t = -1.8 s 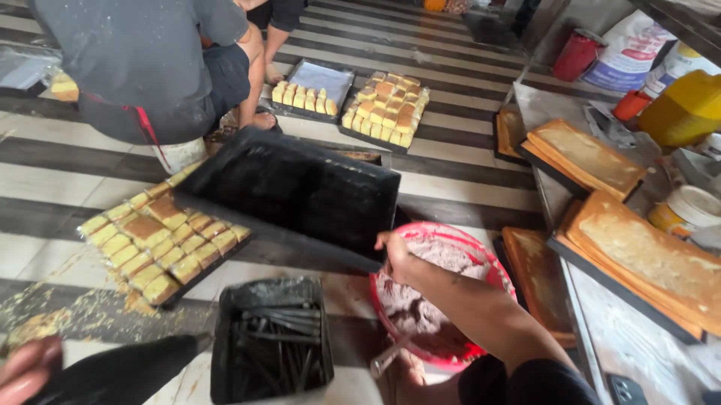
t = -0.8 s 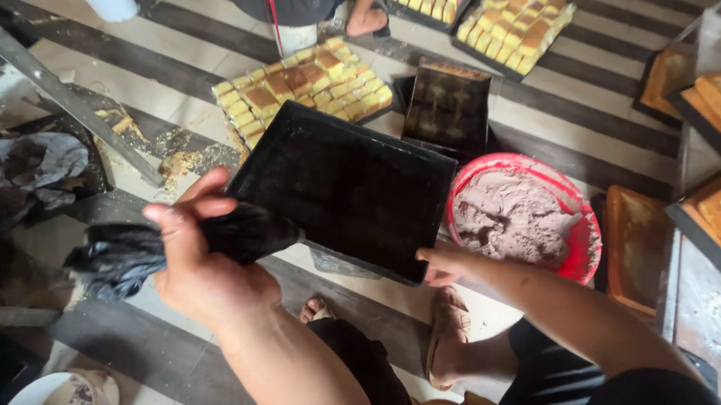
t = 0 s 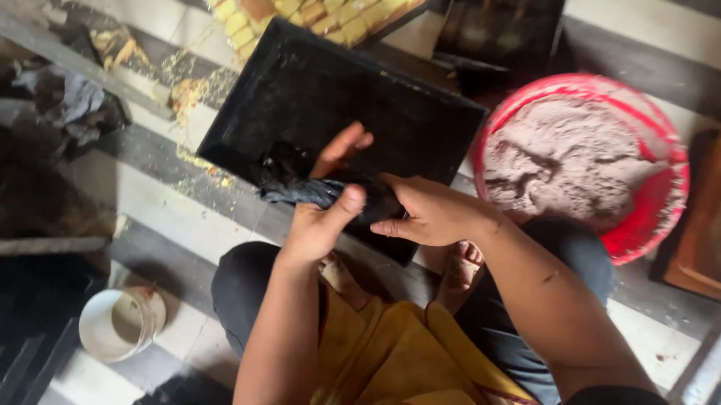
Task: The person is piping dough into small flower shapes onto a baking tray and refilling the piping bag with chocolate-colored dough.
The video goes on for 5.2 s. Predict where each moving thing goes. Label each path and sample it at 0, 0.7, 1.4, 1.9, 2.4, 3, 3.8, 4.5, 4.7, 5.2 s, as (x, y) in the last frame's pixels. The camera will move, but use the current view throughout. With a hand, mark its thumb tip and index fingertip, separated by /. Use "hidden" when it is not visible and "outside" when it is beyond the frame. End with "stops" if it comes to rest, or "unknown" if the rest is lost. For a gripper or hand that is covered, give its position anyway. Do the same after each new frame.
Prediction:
black plastic piping bag: (327, 194) (354, 173) (372, 194) (374, 205) (384, 162) (398, 162) (397, 124) (409, 134) (411, 134) (419, 91)
left hand: (354, 193)/(356, 132) (387, 188)/(380, 219) (421, 219)/(399, 220) (412, 199)/(409, 213) (433, 175)/(417, 193) (441, 179)/(421, 187) (443, 145)/(429, 159) (445, 154)/(433, 158) (447, 149)/(444, 154) (460, 114)/(461, 126)
right hand: (373, 231)/(371, 201) (414, 216)/(390, 209) (414, 225)/(397, 212) (417, 212)/(403, 213) (431, 198)/(410, 188) (442, 190)/(430, 188) (447, 172)/(431, 155) (448, 165)/(434, 153) (450, 164)/(429, 151) (458, 142)/(448, 127)

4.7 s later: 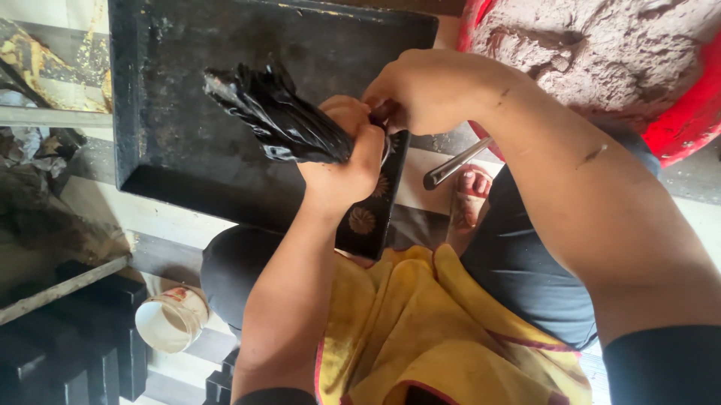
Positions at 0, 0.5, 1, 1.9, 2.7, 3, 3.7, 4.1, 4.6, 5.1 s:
black plastic piping bag: (313, 133) (294, 75) (312, 82) (322, 24) (129, 159) (108, 220) (78, 267) (88, 249) (114, 229) (164, 272)
left hand: (371, 129)/(364, 143) (366, 81)/(373, 99) (373, 93)/(350, 105) (387, 34)/(358, 58) (208, 122)/(192, 152) (149, 177)/(142, 207) (112, 217)/(100, 248) (115, 203)/(126, 240) (119, 205)/(171, 219) (177, 239)/(227, 223)
right hand: (401, 124)/(372, 114) (394, 102)/(376, 84) (403, 97)/(374, 85) (405, 45)/(385, 36) (392, 101)/outside (391, 116)/outside (372, 82)/outside (383, 152)/(408, 51) (271, 228)/(228, 172) (268, 249)/(221, 209)

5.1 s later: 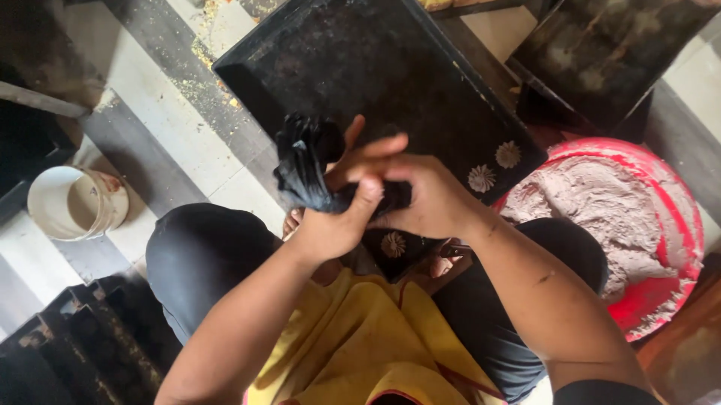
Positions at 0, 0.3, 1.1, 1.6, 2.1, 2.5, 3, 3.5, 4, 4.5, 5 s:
black plastic piping bag: (321, 186) (317, 197) (355, 200) (352, 206) (412, 172) (407, 180) (406, 163) (438, 143) (438, 146) (487, 105) (480, 126)
left hand: (379, 181)/(388, 190) (366, 208)/(388, 222) (406, 224)/(396, 225) (411, 211)/(395, 224) (449, 212)/(423, 206) (451, 202)/(431, 203) (468, 190)/(441, 195) (476, 178)/(459, 175) (481, 163)/(467, 173) (516, 145)/(496, 139) (518, 135)/(510, 151)
right hand: (368, 222)/(360, 168) (394, 227)/(381, 200) (403, 209)/(386, 204) (406, 207)/(388, 203) (447, 200)/(427, 192) (445, 201)/(424, 189) (453, 192)/(432, 174) (470, 185)/(453, 164) (479, 178)/(456, 162) (500, 165)/(495, 150) (511, 155)/(490, 143)

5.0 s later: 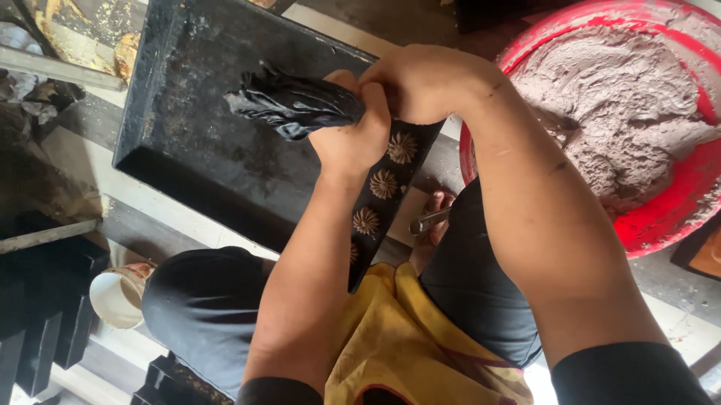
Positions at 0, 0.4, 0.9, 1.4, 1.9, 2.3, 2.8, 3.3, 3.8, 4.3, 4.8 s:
black plastic piping bag: (315, 104) (313, 63) (344, 48) (179, 124) (114, 225) (107, 228) (132, 199) (172, 172) (203, 192) (231, 175) (238, 180)
left hand: (365, 86)/(359, 110) (378, 71)/(344, 85) (397, 55)/(386, 72) (271, 61)/(251, 100) (153, 179)/(138, 198) (156, 179)/(151, 209) (168, 170)/(196, 183) (263, 178)/(267, 186) (296, 199)/(294, 179) (286, 215)/(299, 207) (297, 208)/(296, 217)
right hand: (386, 103)/(364, 101) (392, 97)/(376, 78) (405, 78)/(386, 71) (381, 91)/(379, 30) (362, 114)/outside (387, 48)/(374, 18) (318, 66)/(305, 21) (154, 205)/(185, 169) (134, 241)/(151, 207) (196, 203)/(209, 205) (211, 206)/(218, 201)

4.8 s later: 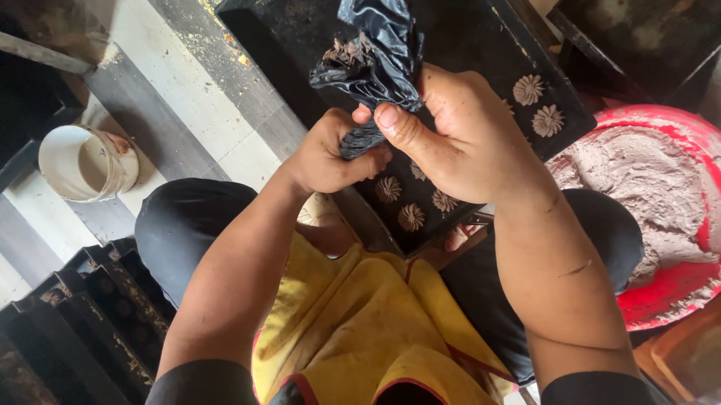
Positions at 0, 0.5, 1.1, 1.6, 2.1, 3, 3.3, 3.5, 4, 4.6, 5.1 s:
black plastic piping bag: (372, 99) (374, 97) (401, 84) (426, 81) (440, 73) (472, 56) (479, 52) (476, 52) (550, 31) (536, 40) (550, 39)
left hand: (383, 158)/(376, 165) (381, 146)/(379, 144) (415, 126)/(411, 128) (425, 131)/(425, 123) (430, 119)/(433, 116) (458, 104)/(455, 102) (466, 99)/(464, 95) (461, 89)/(455, 95) (525, 87)/(513, 84) (501, 100)/(489, 99) (504, 83)/(490, 96)
right hand: (377, 112)/(367, 109) (373, 110)/(373, 100) (414, 92)/(404, 79) (438, 91)/(432, 83) (457, 77)/(446, 63) (484, 60)/(477, 48) (496, 56)/(488, 47) (499, 57)/(491, 48) (623, 38)/(581, 24) (590, 38)/(558, 33) (606, 30)/(569, 28)

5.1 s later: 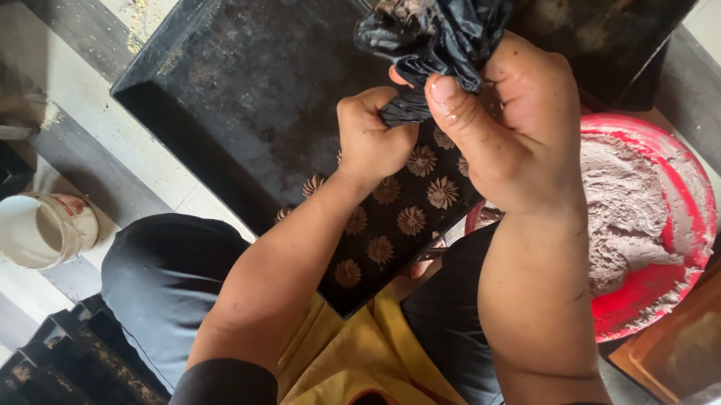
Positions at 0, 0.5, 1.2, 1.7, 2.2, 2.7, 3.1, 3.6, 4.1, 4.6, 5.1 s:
black plastic piping bag: (426, 70) (466, 52) (465, 55) (544, 82) (574, 375) outside outside outside outside outside (664, 371)
left hand: (411, 105)/(399, 120) (457, 91)/(445, 99) (452, 86)/(439, 95) (468, 162)/(456, 146) (192, 273)/(234, 256) outside outside outside (631, 401)/(645, 400) (591, 392)/(602, 404) (578, 284)/(600, 297)
right hand: (436, 82)/(416, 73) (491, 76)/(470, 60) (483, 62)/(483, 87) (654, 64)/(577, 35) outside/(631, 332) outside outside outside outside outside/(699, 387) outside

